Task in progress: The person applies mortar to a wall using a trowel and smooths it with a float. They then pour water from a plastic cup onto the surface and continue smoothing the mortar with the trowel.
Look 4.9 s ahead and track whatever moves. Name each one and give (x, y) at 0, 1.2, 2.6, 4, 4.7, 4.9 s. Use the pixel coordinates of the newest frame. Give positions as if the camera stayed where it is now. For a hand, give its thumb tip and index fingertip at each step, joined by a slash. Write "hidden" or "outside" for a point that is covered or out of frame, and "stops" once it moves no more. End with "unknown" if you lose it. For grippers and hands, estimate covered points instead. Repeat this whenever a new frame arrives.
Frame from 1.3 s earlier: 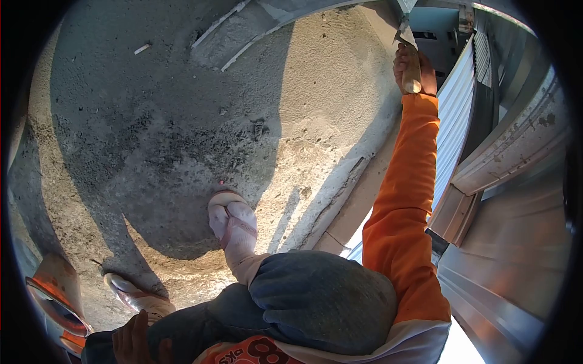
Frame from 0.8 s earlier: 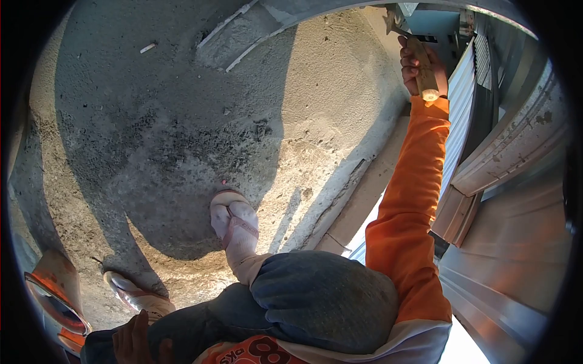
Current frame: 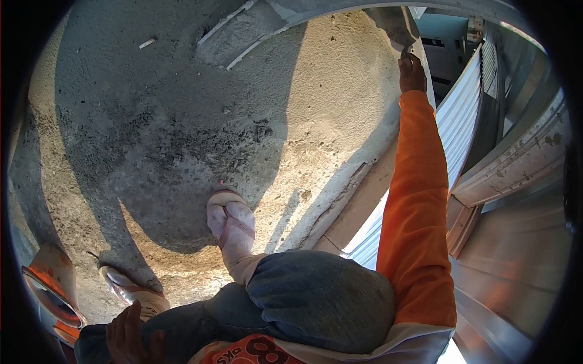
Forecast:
steel trowel with wooden handle: (403, 40) (408, 72) (395, 22) (405, 42) (361, 128) (296, 142)
left hand: (156, 331)/(138, 303) (155, 343)/(139, 316) (159, 335)/(143, 308) (162, 339)/(147, 312) outside/(131, 355) outside
right hand: (399, 58)/(407, 52) (401, 96)/(411, 89) (385, 36)/(385, 31) (400, 63)/(411, 55) (353, 144)/(343, 144) (276, 157)/(274, 160)

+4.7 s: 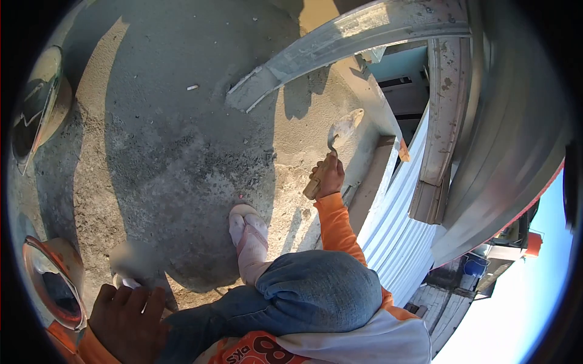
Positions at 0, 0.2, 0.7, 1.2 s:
steel trowel with wooden handle: (336, 143) (296, 151) (229, 109) hidden
left hand: (165, 332)/(156, 297) (162, 352)/(155, 322) (155, 352)/(136, 316) unknown
right hand: (333, 153)/(327, 157) (285, 160)/(282, 167) (226, 165)/(240, 145) (26, 238)/(27, 193)

